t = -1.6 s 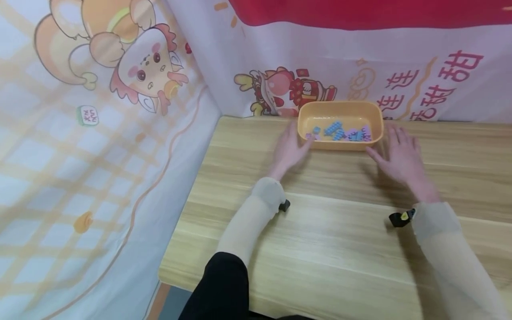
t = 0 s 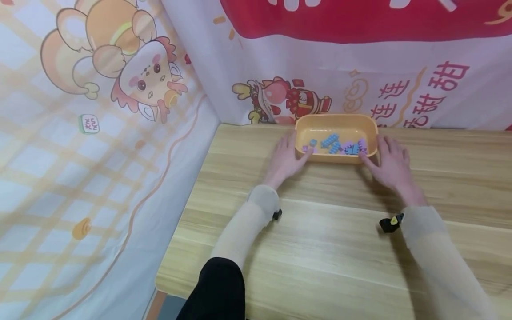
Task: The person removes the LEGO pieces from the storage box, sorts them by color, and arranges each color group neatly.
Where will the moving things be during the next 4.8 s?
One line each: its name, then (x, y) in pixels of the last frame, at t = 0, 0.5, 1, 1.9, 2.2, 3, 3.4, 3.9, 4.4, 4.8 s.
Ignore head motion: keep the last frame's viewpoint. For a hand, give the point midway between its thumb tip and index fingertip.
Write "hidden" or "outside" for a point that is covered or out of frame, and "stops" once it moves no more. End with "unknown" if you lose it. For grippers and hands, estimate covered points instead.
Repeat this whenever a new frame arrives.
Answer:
orange plastic storage box: (336, 138) (336, 146) (336, 152) (337, 162) stops
long blue LEGO brick: (329, 140) (329, 140) (329, 140) (329, 140) (329, 140) (329, 140) (329, 140) (329, 140) (322, 166) (321, 165)
left hand: (299, 139) (298, 147) (298, 154) (297, 164) unknown
right hand: (365, 143) (364, 152) (366, 160) (368, 170) (359, 165) (335, 159) (327, 162) (326, 164) stops

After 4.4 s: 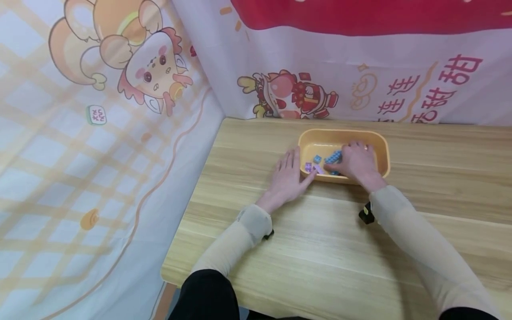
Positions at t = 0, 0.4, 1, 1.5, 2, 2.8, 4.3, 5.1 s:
long blue LEGO brick: (334, 157) (333, 157) (339, 153) (347, 153) (374, 147) (413, 156) (400, 160) (399, 159)
right hand: (330, 162) (329, 162) (331, 154) (339, 153) (366, 147) (407, 156) (393, 160) (383, 144)

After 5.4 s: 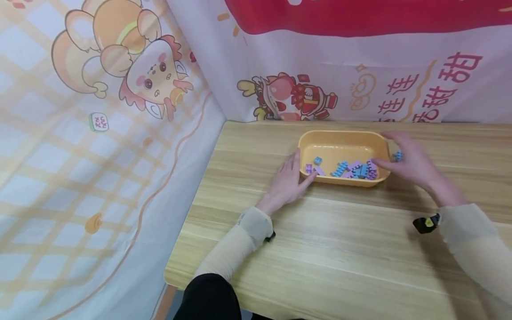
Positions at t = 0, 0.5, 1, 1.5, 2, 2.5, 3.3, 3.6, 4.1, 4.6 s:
long blue LEGO brick: (340, 169) (340, 169) (340, 169) (338, 171) (333, 169) (336, 166) (357, 157) (374, 153) (408, 157) (431, 167)
right hand: (371, 147) (350, 157) (341, 167) (337, 171) (331, 171) (333, 168) (353, 157) (371, 153) (405, 155) (430, 166)

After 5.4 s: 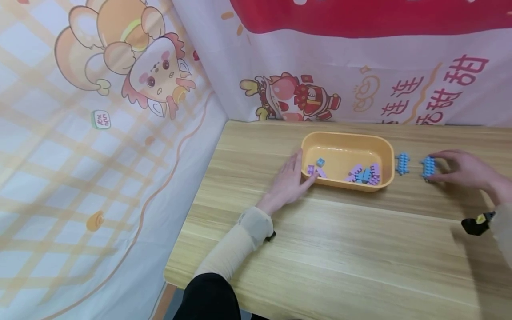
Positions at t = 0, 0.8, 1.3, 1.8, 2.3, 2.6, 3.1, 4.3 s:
right hand: (425, 167) (416, 149) (389, 145) (356, 150) (331, 155) (324, 159) (318, 165) (313, 166)

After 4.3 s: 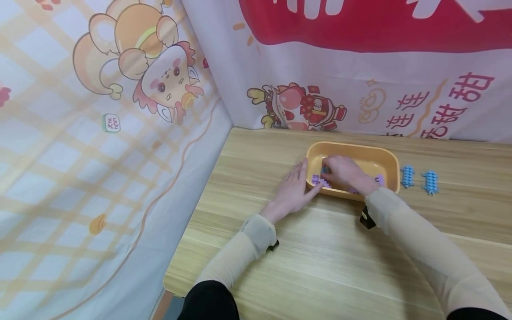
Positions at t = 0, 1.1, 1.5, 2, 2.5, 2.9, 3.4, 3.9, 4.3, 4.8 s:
small square blue LEGO brick: (326, 169) (336, 164) (341, 162) (352, 156) (383, 154) (427, 157) (468, 178) (463, 184) (456, 185) (456, 185)
right hand: (318, 175) (329, 166) (333, 165) (343, 156) (373, 151) (417, 156) (454, 175) (450, 182) (445, 183) (449, 185)

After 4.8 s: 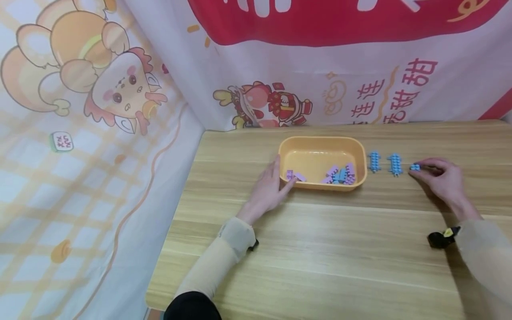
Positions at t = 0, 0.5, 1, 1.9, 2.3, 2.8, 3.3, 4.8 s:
right hand: (410, 167) (409, 166) (410, 149) (346, 164) (339, 173) (337, 176) (334, 177) (333, 170)

